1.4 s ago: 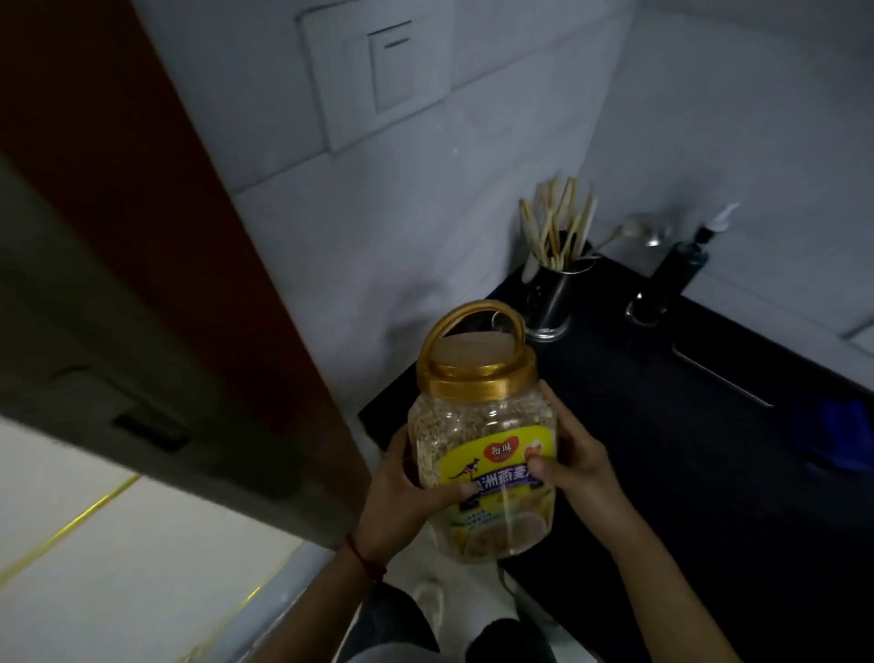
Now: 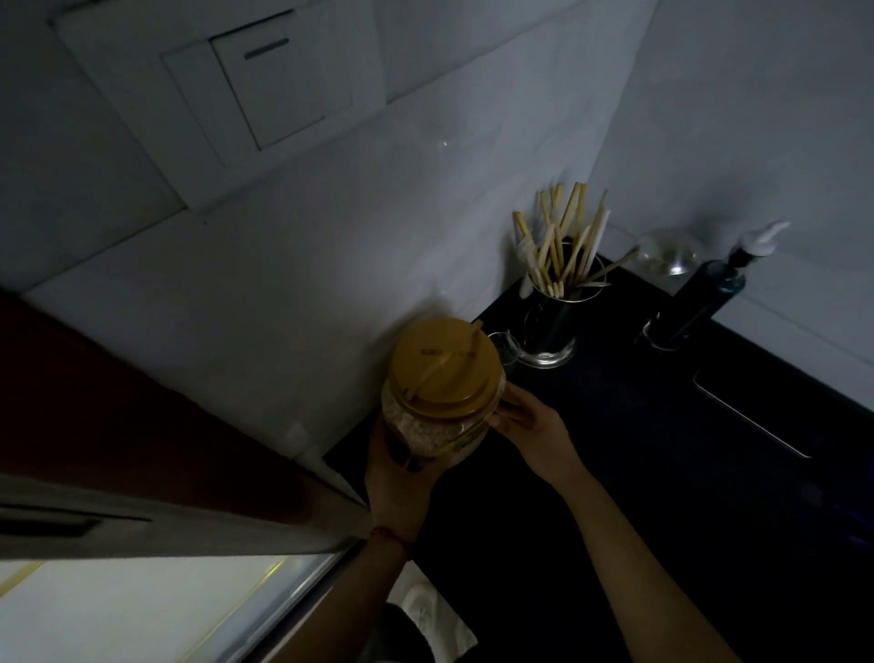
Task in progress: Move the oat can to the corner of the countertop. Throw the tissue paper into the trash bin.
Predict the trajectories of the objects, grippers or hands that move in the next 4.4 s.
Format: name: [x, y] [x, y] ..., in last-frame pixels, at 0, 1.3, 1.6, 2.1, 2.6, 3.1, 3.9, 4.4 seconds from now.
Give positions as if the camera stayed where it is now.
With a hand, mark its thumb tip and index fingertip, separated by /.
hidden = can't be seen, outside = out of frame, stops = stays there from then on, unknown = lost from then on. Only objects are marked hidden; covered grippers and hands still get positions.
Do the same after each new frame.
oat jar with gold lid and yellow label: [440, 396] [463, 527] hidden hidden hidden hidden hidden hidden
left hand: [454, 446]/[394, 403] outside outside outside unknown
right hand: [486, 420]/[492, 381] outside outside unknown

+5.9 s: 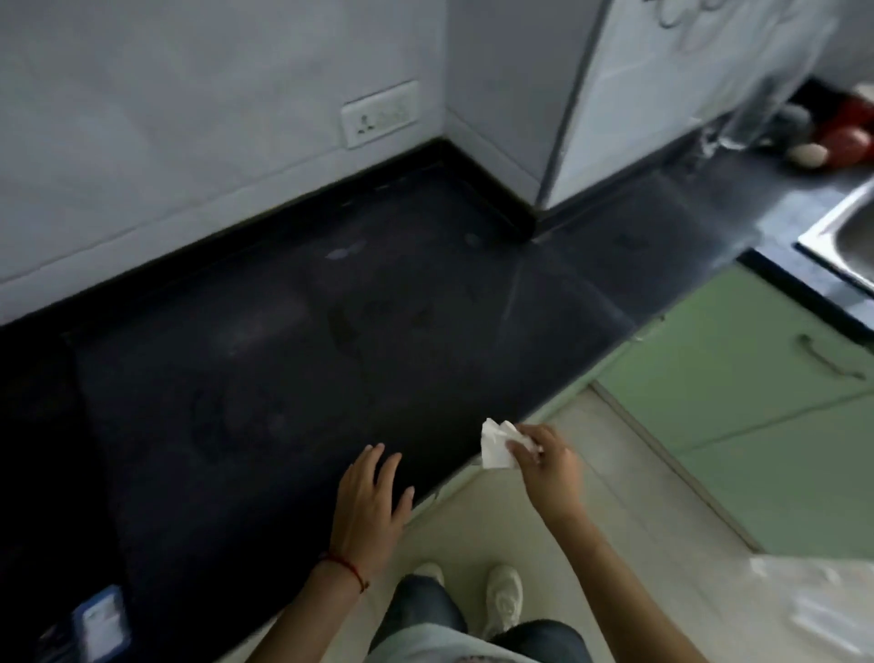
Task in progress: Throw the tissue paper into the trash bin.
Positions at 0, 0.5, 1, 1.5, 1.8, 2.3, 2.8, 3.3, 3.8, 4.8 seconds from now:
crumpled white tissue: [503, 443] outside outside outside outside outside outside outside outside hidden
left hand: [409, 470]/[397, 469] [693, 536]/[649, 520] outside outside outside outside outside outside outside outside
right hand: [514, 440]/[514, 428] outside outside outside outside outside outside outside outside outside

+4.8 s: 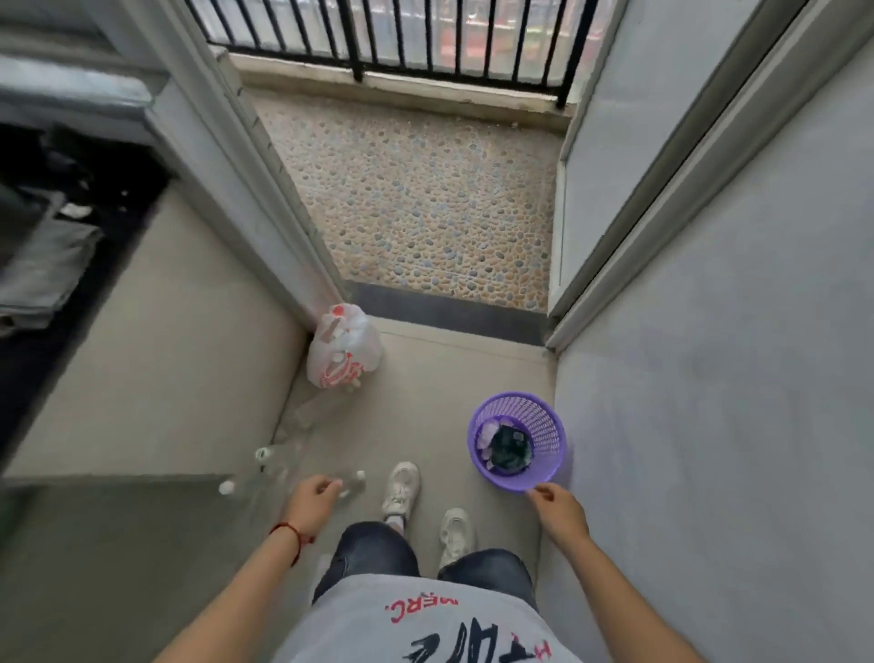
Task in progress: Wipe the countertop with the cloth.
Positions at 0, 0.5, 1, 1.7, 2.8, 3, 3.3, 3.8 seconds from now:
left hand: [338, 487]/[344, 498] outside outside outside outside outside unknown
right hand: [527, 491]/[531, 490] [371, 514]/[379, 503] outside/[218, 650] outside outside outside unknown

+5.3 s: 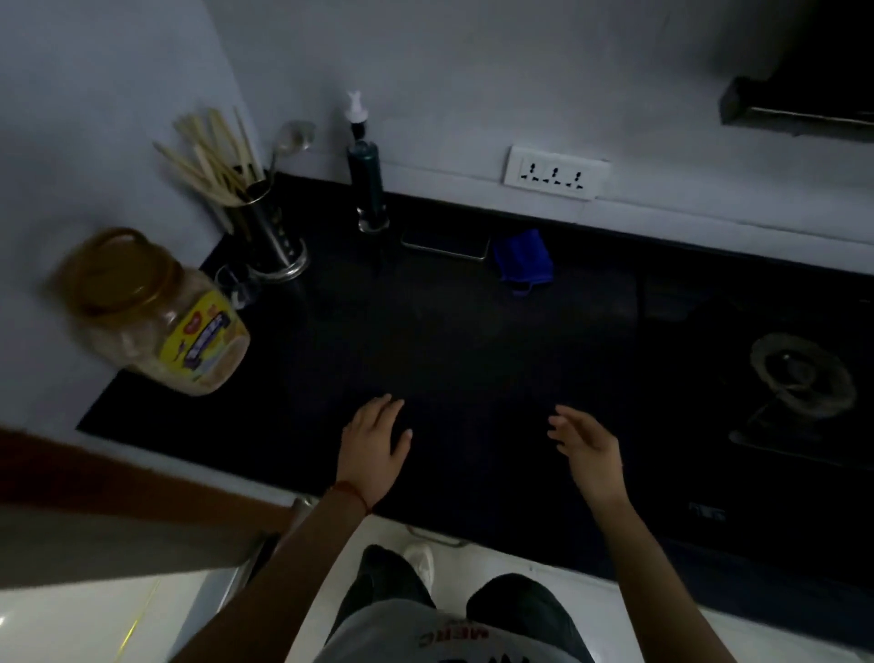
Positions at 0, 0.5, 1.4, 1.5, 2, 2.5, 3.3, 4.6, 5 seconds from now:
blue cleaning cloth: [523, 258] [523, 258] [520, 329] [529, 353] [710, 581] outside outside outside outside
left hand: [410, 427]/[400, 403] [415, 412]/[408, 401] [416, 412]/[408, 401] [416, 410]/[408, 400] [511, 472]/[511, 440] outside outside outside outside
right hand: [556, 419]/[551, 406] [543, 279]/[549, 274] [524, 313]/[544, 303] [534, 340]/[553, 328] [726, 588]/[754, 580] outside outside outside outside

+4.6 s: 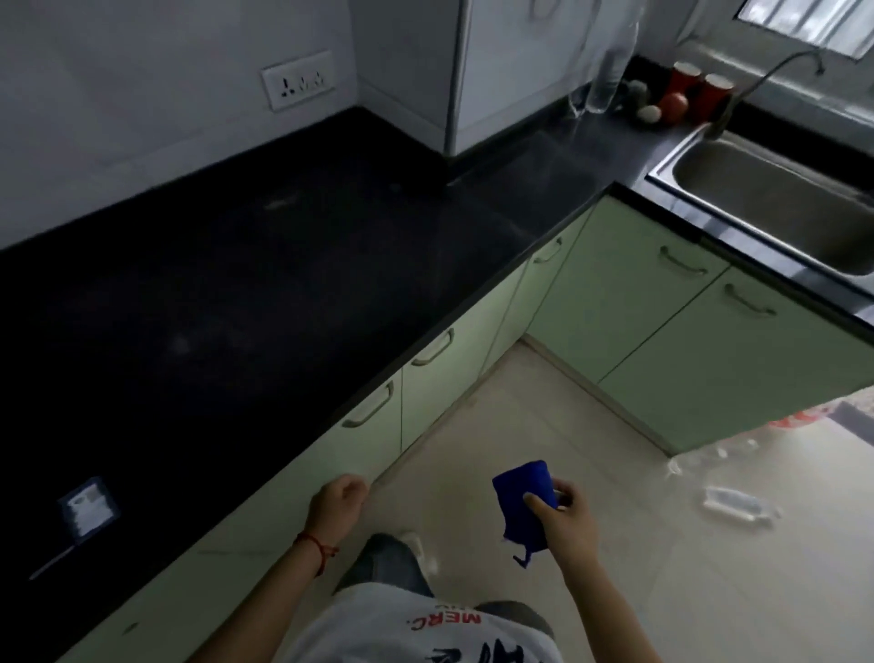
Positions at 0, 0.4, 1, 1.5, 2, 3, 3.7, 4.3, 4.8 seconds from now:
blue cleaning cloth: [526, 503] [460, 378] [296, 329] [213, 330] [223, 317] [378, 199] [296, 206] [268, 192] [239, 206]
left hand: [366, 483]/[371, 497] [332, 386]/[327, 373] [235, 405]/[210, 413] [220, 397]/[213, 416] [224, 396]/[214, 413] [392, 272]/[377, 265] [395, 275]/[379, 265] [260, 258]/[234, 263] [251, 264]/[223, 257]
right hand: [527, 492]/[543, 481] [459, 371]/[467, 355] [301, 319]/[295, 291] [214, 344]/[195, 323] [239, 328]/[224, 318] [392, 209]/[380, 196] [311, 211]/[291, 200] [274, 199]/[260, 183] [256, 208]/[236, 198]

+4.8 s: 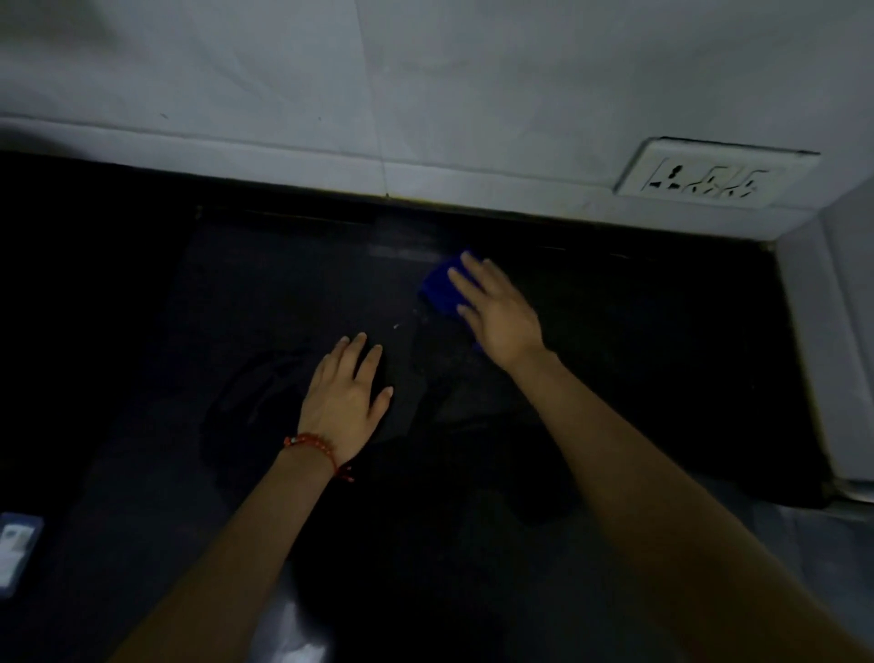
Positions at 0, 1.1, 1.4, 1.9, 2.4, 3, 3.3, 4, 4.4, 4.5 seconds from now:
blue cleaning cloth: [452, 286] [364, 343] [290, 403] [283, 437] [291, 446] outside outside outside outside outside
left hand: [387, 384]/[373, 343] [218, 518]/[193, 490] [211, 525]/[192, 487] [192, 565]/[188, 526] [166, 620]/[174, 576] outside outside outside outside outside
right hand: [467, 303]/[459, 271] [381, 357]/[368, 326] [317, 427]/[297, 398] [287, 453]/[283, 413] [287, 444]/[308, 426] outside outside outside outside outside

